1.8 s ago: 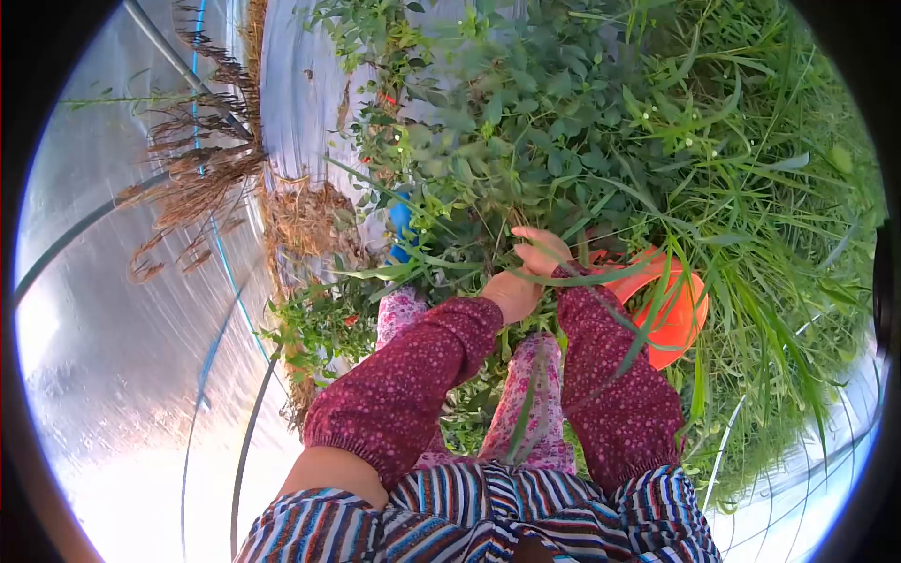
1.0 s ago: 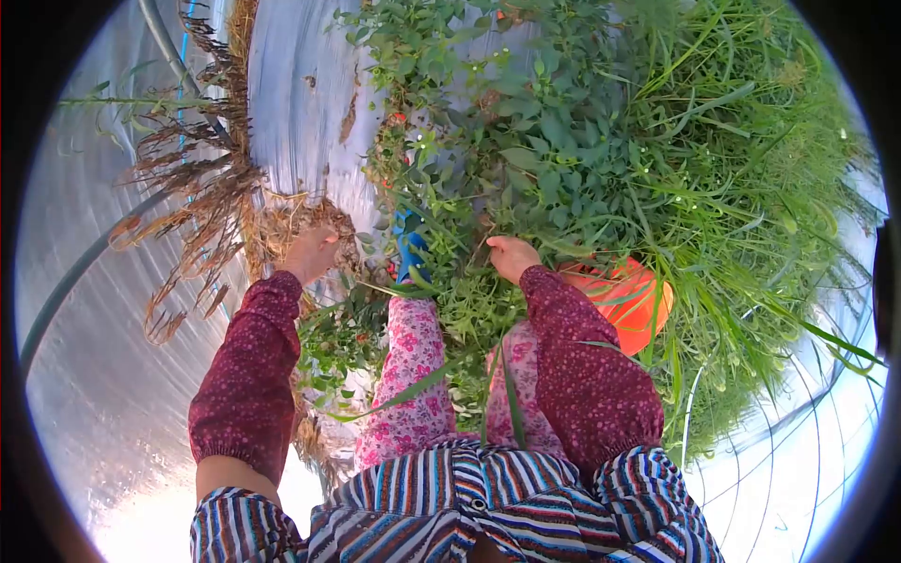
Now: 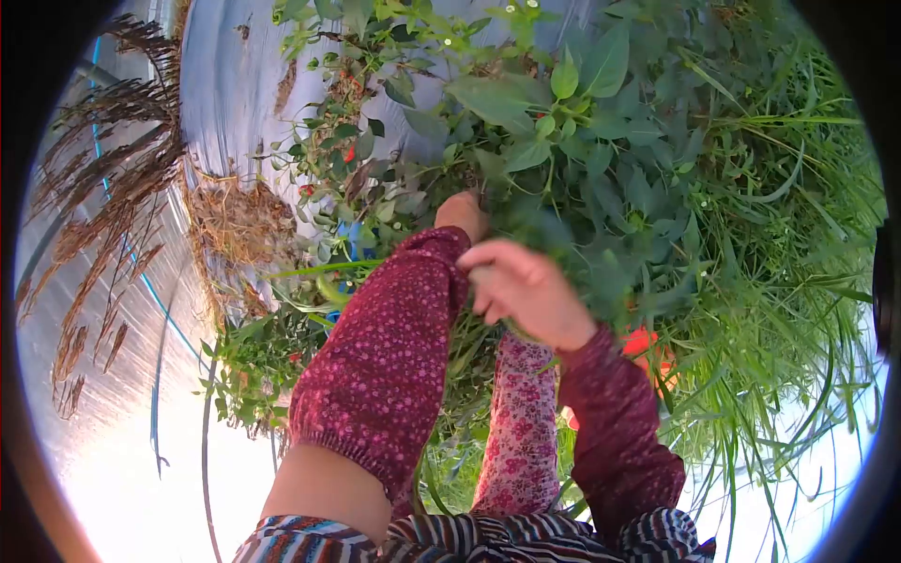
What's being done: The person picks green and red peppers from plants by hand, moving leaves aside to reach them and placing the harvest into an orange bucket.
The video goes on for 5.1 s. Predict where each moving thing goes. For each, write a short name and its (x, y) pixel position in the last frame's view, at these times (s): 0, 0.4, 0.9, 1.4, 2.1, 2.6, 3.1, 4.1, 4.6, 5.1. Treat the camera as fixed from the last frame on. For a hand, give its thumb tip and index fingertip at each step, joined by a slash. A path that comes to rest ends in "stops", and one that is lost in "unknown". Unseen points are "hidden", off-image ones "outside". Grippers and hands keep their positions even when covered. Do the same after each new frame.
bushy pepper plant: (591, 176) (591, 176) (577, 180) (562, 182) stops
left hand: (488, 210)/(480, 202) (489, 226)/(484, 215) (368, 250)/(371, 248) (341, 232)/(331, 218) (329, 241)/(335, 238) (345, 254)/(333, 245) (380, 304)/(371, 295) (367, 323)/(363, 295) (263, 222)/(268, 213) (334, 245)/(328, 226)
right hand: (481, 272)/(464, 268) (522, 235)/(521, 219) (463, 272)/(467, 252) (375, 325)/(369, 299) (354, 318)/(347, 290) (352, 319)/(345, 293) (356, 282)/(356, 266) (362, 308)/(366, 320) (458, 206)/(423, 210) (419, 230)/(399, 223)

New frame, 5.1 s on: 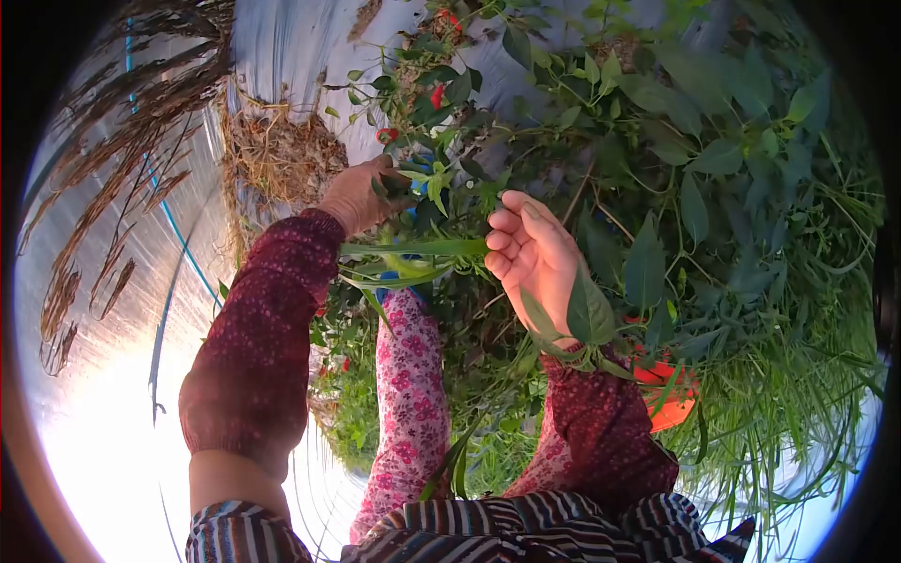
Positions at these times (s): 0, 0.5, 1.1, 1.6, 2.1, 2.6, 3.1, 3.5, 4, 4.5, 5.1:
handful of green peppers: hidden (322, 222) hidden hidden (656, 261) (644, 243) (488, 388) (371, 426) hidden hidden hidden
handful of red peppers: (389, 135) (389, 135) (389, 135) (389, 135) (389, 135) (389, 135) hidden hidden hidden (429, 129) (553, 60)
left hand: (402, 200)/(398, 177) (349, 212)/(342, 213) (423, 154)/(412, 150) (487, 221)/(468, 181) (614, 291)/(673, 235) (618, 303)/(650, 211) (400, 141)/(393, 134) (346, 166)/(341, 175) (442, 109)/(434, 110) (426, 143)/(418, 125) (564, 47)/(547, 38)
right hand: (535, 212)/(508, 196) (434, 309)/(427, 280) (443, 328)/(444, 298) (532, 215)/(525, 183) (658, 240)/(612, 161) (668, 219)/(635, 203) (503, 380)/(458, 396) (353, 428)/(331, 425) (341, 409)/(324, 415) (346, 392)/(325, 391) (355, 375)/(341, 385)

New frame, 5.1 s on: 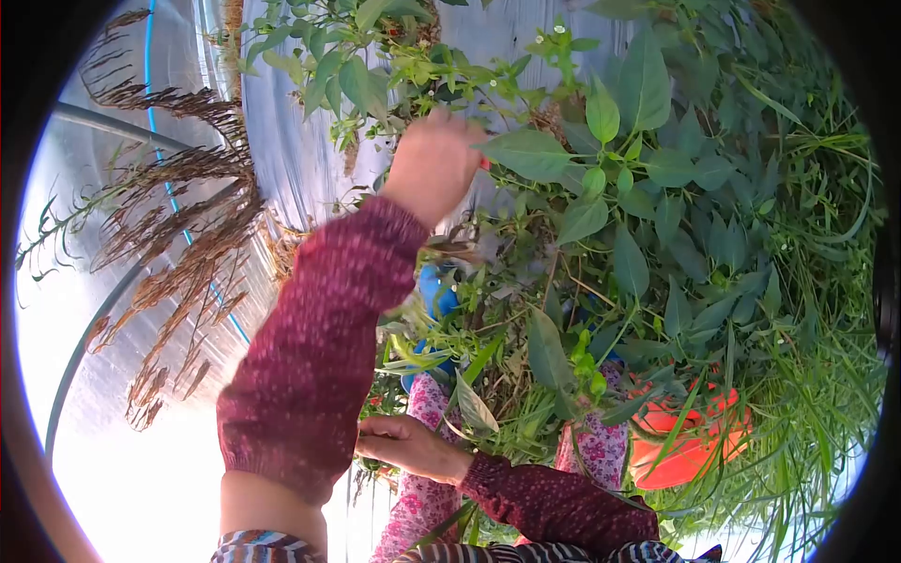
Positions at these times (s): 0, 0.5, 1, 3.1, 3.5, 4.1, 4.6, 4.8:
handful of red peppers: (483, 162) (378, 167) (322, 130) (344, 314) (343, 355) (331, 301) hidden hidden
small leafy pepper branch: hidden hidden hidden (409, 294) (400, 309) (421, 314) (409, 312) (410, 308)
left hand: (475, 154)/(459, 151) (373, 183)/(369, 174) (352, 113)/(360, 112) (356, 320)/(354, 305) (350, 352)/(344, 345) (344, 290)/(352, 279) (370, 352)/(362, 327) (359, 371)/(347, 355)
right hand: (355, 440)/(351, 448) (358, 447)/(353, 451) (359, 440)/(353, 444) (378, 292)/(361, 279) (386, 314)/(377, 297) (413, 309)/(404, 305) (400, 313)/(390, 301) (405, 301)/(398, 295)

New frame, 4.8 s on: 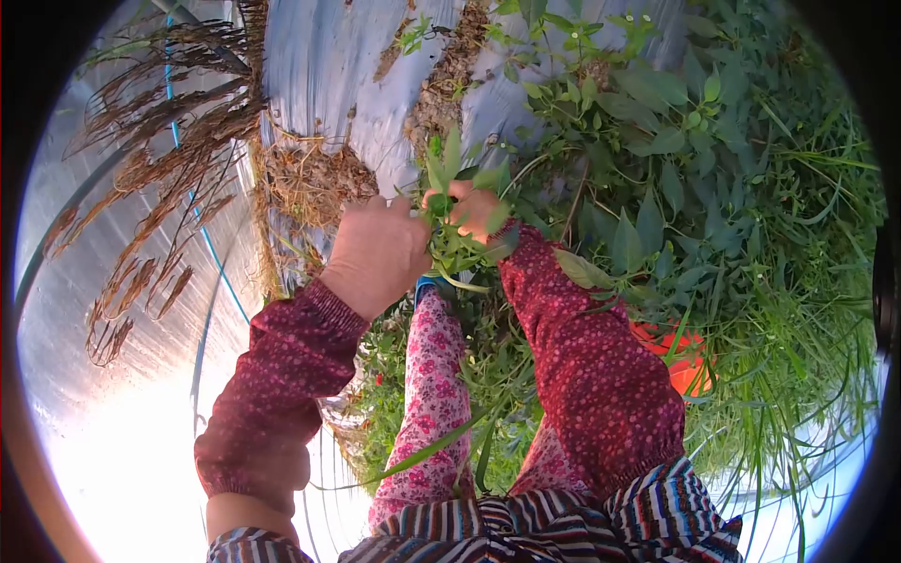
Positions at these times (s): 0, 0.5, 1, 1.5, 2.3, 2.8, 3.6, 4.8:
handful of red peppers: hidden hidden hidden (416, 223) (412, 318) (393, 236) (422, 289) (707, 476)
small leafy pepper branch: (459, 204) (451, 210) (440, 202) (444, 200) (452, 205) (465, 191) (451, 238) hidden
left hand: (419, 257)/(406, 239) (410, 241)/(439, 213) (416, 333)/(411, 322) (428, 248)/(429, 213) (435, 294)/(446, 284) (397, 199)/(411, 172) (450, 309)/(442, 286) (719, 470)/(714, 456)
right hand: (435, 204)/(426, 198) (428, 216)/(429, 199) (423, 206)/(421, 205) (424, 194)/(421, 192) (446, 187)/(443, 181) (472, 176)/(467, 166) (460, 291)/(455, 268) (722, 485)/(731, 458)

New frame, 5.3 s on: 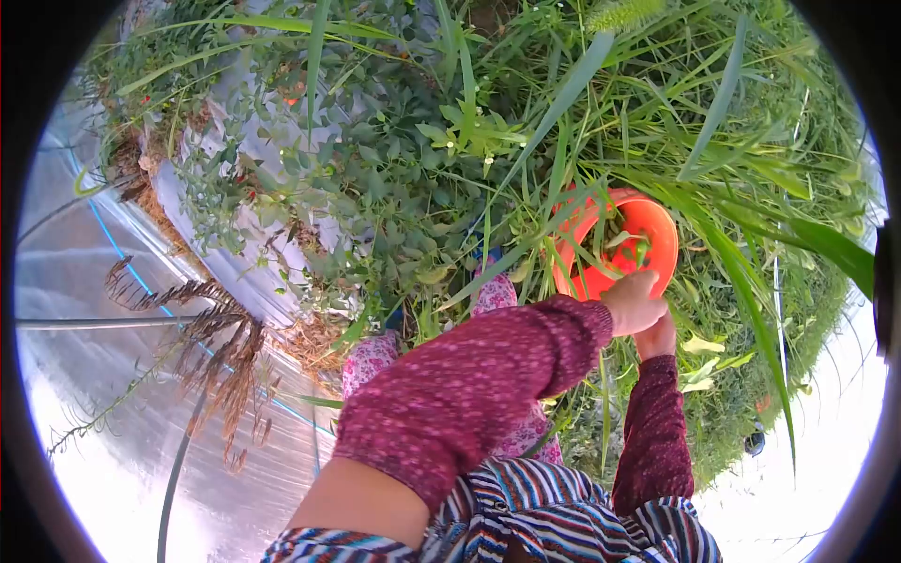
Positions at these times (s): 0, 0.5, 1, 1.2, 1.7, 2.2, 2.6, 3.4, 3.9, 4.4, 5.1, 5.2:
bushy pepper plant: (394, 190) (394, 141) (418, 195) (409, 202) (400, 209) (406, 221) (329, 243) (334, 233) (350, 228) (367, 231) (392, 235) (389, 233)
left hand: (657, 292)/(648, 280) (471, 141)/(473, 111) (370, 254)/(380, 247) (348, 269)/(361, 257) (332, 253)/(347, 245) (410, 157)/(407, 151) (317, 228)/(320, 225) (318, 222)/(325, 212) (327, 240)/(332, 227) (330, 258)/(341, 243) (400, 244)/(391, 231) (397, 247)/(388, 234)
right hand: (660, 300)/(647, 290) (517, 136)/(504, 105) (600, 161)/(591, 143) (526, 136)/(511, 127) (426, 233)/(417, 213) (359, 265)/(364, 261) (396, 255)/(391, 255) (429, 242)/(435, 231) (415, 181)/(412, 182) (414, 197)/(410, 188) (356, 261)/(353, 254) (362, 260)/(354, 248)

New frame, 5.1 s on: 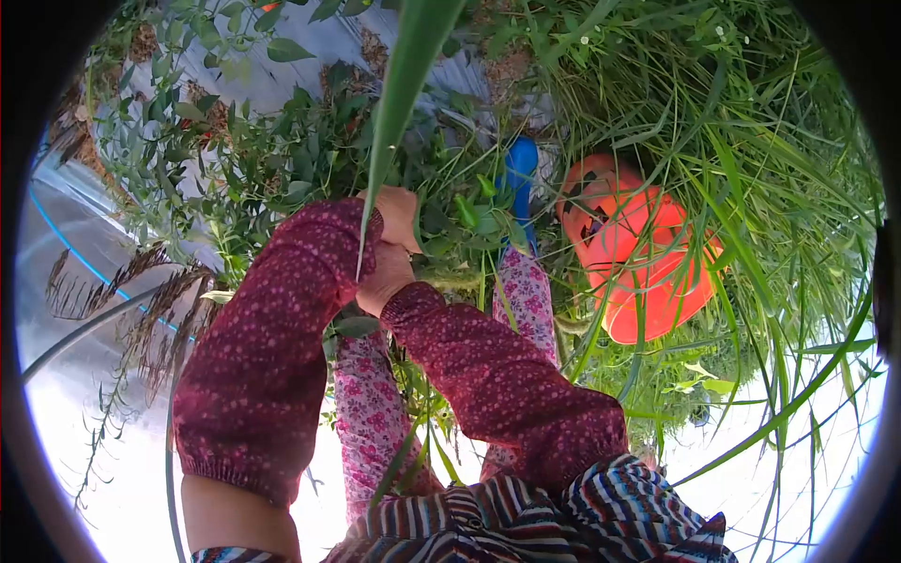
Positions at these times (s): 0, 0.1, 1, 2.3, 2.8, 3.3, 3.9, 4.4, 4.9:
bushy pepper plant: (387, 190) (385, 188) (375, 229) (386, 232) (384, 230) (386, 225) (385, 224) (372, 236) (390, 237)
small green pepper: hidden hidden (426, 322) (426, 322) (505, 351) (443, 279) (402, 410) (494, 293) hidden
plump green pepper: (466, 213) (466, 213) (466, 213) (466, 213) (466, 213) (423, 274) (383, 402) (480, 285) (452, 276)
left hand: (409, 245)/(394, 215) (404, 245)/(390, 218) (356, 263)/(370, 244) (385, 258)/(397, 237) (384, 250)/(391, 236) (384, 251)/(388, 239) (366, 247)/(379, 234) (359, 265)/(367, 251) (383, 318)/(406, 274)
right hand: (345, 268)/(340, 252) (357, 286)/(344, 263) (530, 238)/(513, 228) (493, 260)/(484, 244) (469, 360)/(474, 351) (417, 296)/(432, 275) (380, 413)/(370, 396) (480, 258)/(476, 257) (443, 289)/(443, 283)

